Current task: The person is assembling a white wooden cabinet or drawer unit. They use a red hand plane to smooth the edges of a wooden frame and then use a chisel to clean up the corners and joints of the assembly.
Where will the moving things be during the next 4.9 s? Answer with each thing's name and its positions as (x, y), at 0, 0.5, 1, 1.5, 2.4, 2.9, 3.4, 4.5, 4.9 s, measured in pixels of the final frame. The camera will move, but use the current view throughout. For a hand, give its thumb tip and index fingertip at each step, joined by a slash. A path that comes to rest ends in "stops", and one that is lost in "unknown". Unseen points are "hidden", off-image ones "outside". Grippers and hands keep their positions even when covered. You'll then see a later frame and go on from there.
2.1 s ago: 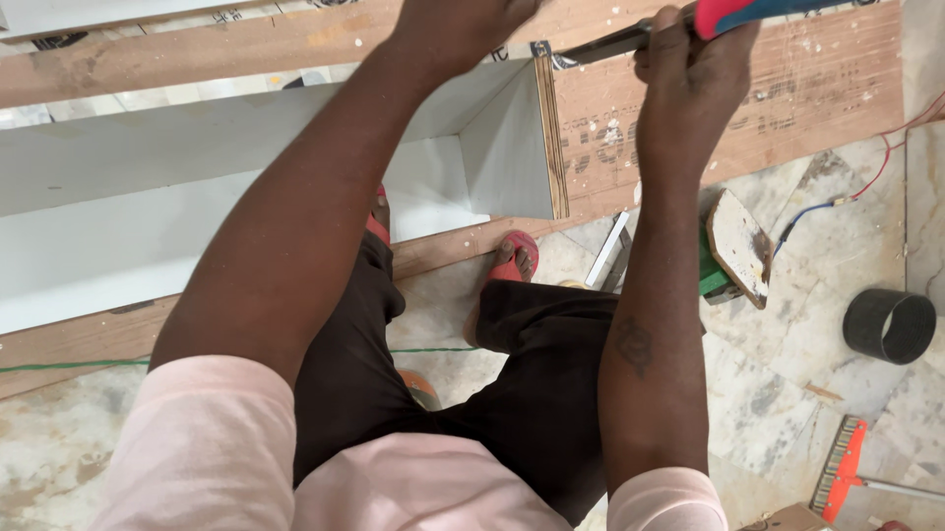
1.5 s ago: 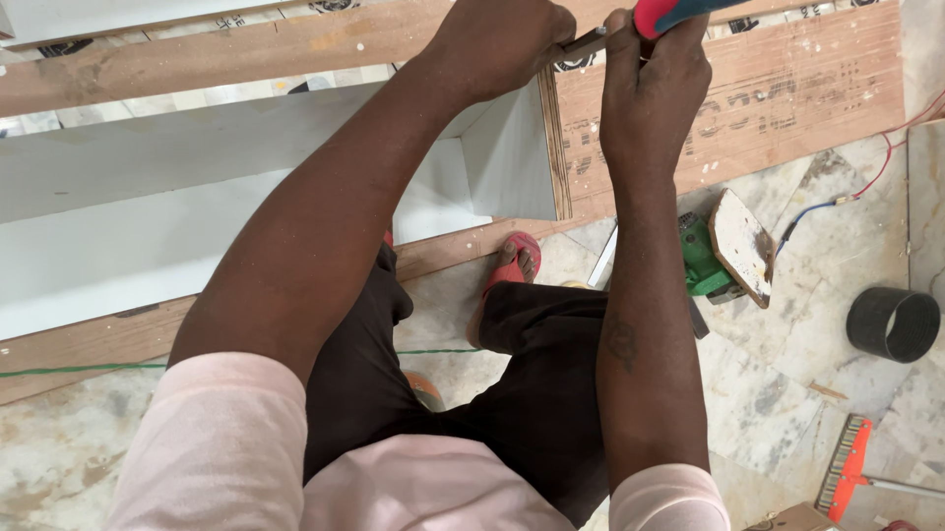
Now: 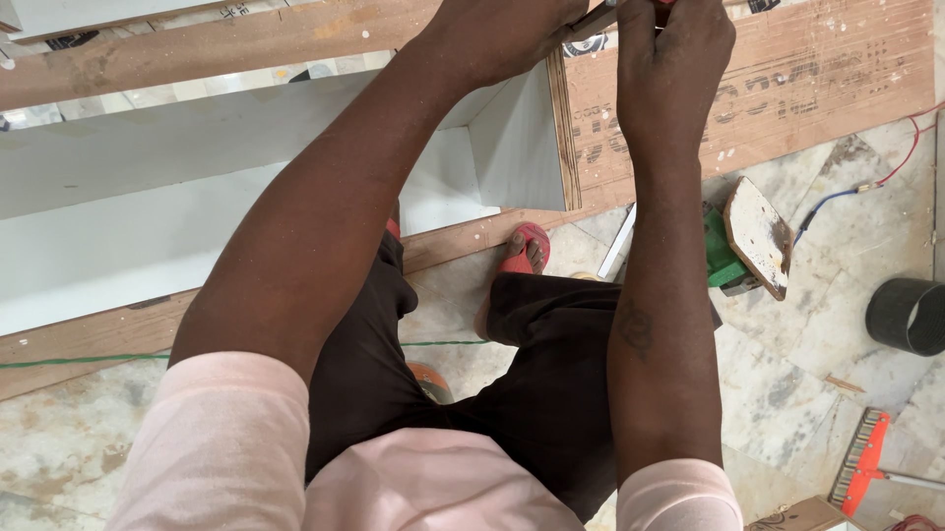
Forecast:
chisel with blue and red handle: (650, 6) (603, 15) (593, 19) (591, 19) (595, 15) (648, 16) (812, 123) (845, 182) (622, 217)
right hand: outside/(647, 2) outside/(644, 6) outside/(644, 10) outside/(637, 7) outside/(639, 5) (629, 11)/(645, 10) (759, 114)/(770, 113) (770, 156)/(825, 145) (620, 204)/(626, 198)

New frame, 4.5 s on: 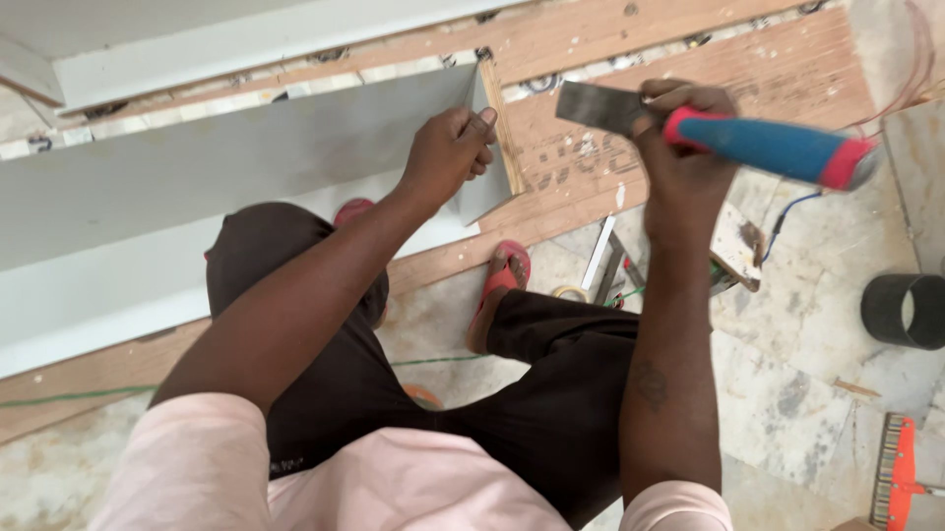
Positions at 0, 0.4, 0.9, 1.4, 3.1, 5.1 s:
chisel with blue and red handle: (694, 128) (521, 180) (628, 134) (531, 263) hidden hidden
long white plywood drawer: (199, 207) (199, 207) (199, 207) (199, 207) (268, 238) (387, 185)
left hand: (497, 111)/(491, 142) (527, 69)/(550, 96) (569, 81)/(562, 77) (400, 182)/(394, 144) (175, 228)/(112, 196) (163, 204)/(136, 189)
right hand: (635, 120)/(668, 101) (511, 164)/(511, 156) (596, 165)/(638, 129) (511, 302)/(528, 290) (483, 130)/(509, 99) (434, 80)/(424, 75)

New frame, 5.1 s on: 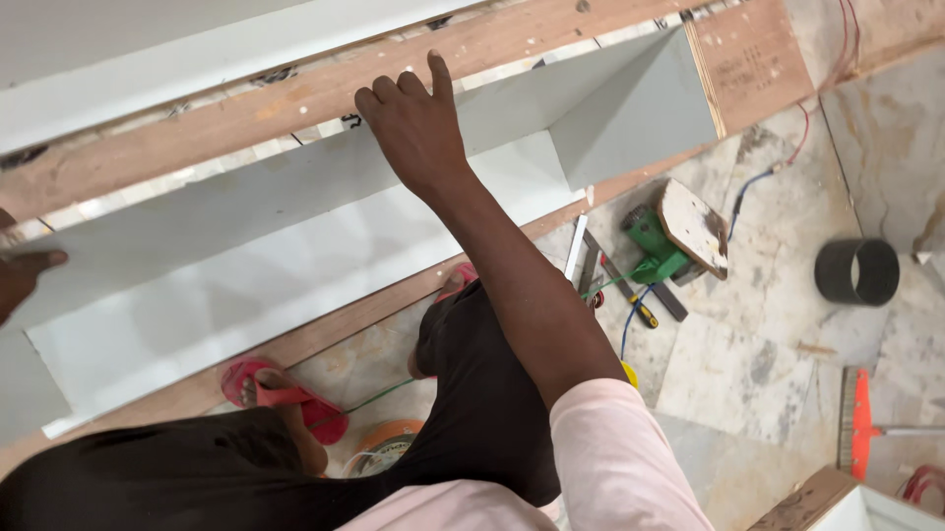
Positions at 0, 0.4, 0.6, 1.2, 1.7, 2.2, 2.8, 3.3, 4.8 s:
chisel with blue and red handle: hidden hidden (528, 300) (517, 307) (614, 261) (634, 278) outside (9, 279) (4, 262)
long white plywood drawer: (347, 221) (415, 232) (385, 235) (200, 243) stops
left hand: (79, 259)/(41, 245) (224, 241)/(181, 220) (218, 240)/(178, 227) (137, 321)/(70, 268) (91, 336)/(35, 345) (71, 333)/(52, 335) (160, 314)/(133, 318) (59, 262)/(50, 267) (65, 267)/(36, 267)
right hand: (393, 113)/(381, 108) (545, 115)/(557, 82) (618, 237)/(617, 238) (488, 328)/(522, 324) (589, 264)/(596, 248) (635, 242)/(637, 212) (143, 236)/(133, 206) (125, 238)/(126, 233) (65, 251)/(72, 238)

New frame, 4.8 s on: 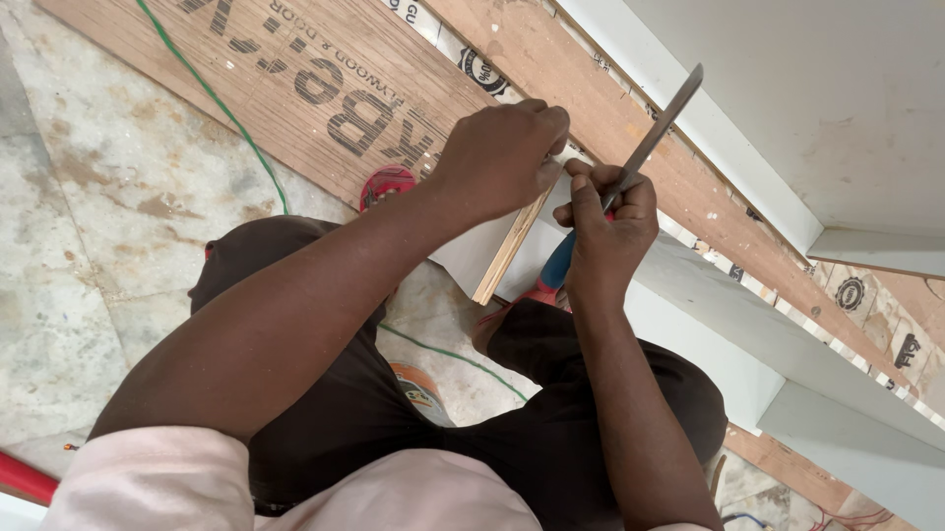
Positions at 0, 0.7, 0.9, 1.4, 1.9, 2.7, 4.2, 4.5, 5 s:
chisel with blue and red handle: (617, 189) (667, 181) (657, 195) (668, 196) (669, 195) (546, 339) (538, 299) (531, 296) (521, 336)
left hand: (549, 167)/(541, 148) (572, 104)/(571, 90) (591, 141)/(570, 117) (571, 116)/(560, 114) (513, 66)/(516, 64) (513, 58)/(512, 47) (531, 189)/(554, 81) (525, 193)/(545, 94) (504, 231)/(534, 99)
right hand: (583, 178)/(594, 177) (643, 175)/(648, 168) (641, 183)/(643, 175) (661, 194)/(656, 185) (666, 192)/(653, 187) (539, 335)/(560, 283) (540, 280)/(562, 228) (533, 281)/(554, 230) (521, 313)/(537, 261)

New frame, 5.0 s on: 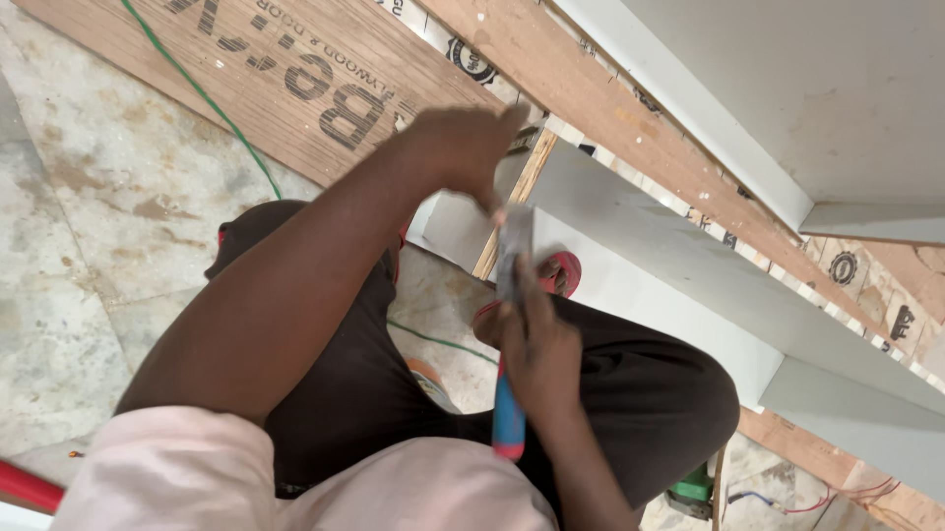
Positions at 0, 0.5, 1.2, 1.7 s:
chisel with blue and red handle: (512, 327) (503, 361) (520, 328) (515, 332)
left hand: (493, 226)/(519, 99) (481, 263)/(520, 125) (495, 234)/(496, 67) (487, 238)/(485, 89)
right hand: (511, 304)/(526, 253) (500, 334)/(515, 283) (515, 307)/(527, 255) (509, 313)/(523, 260)

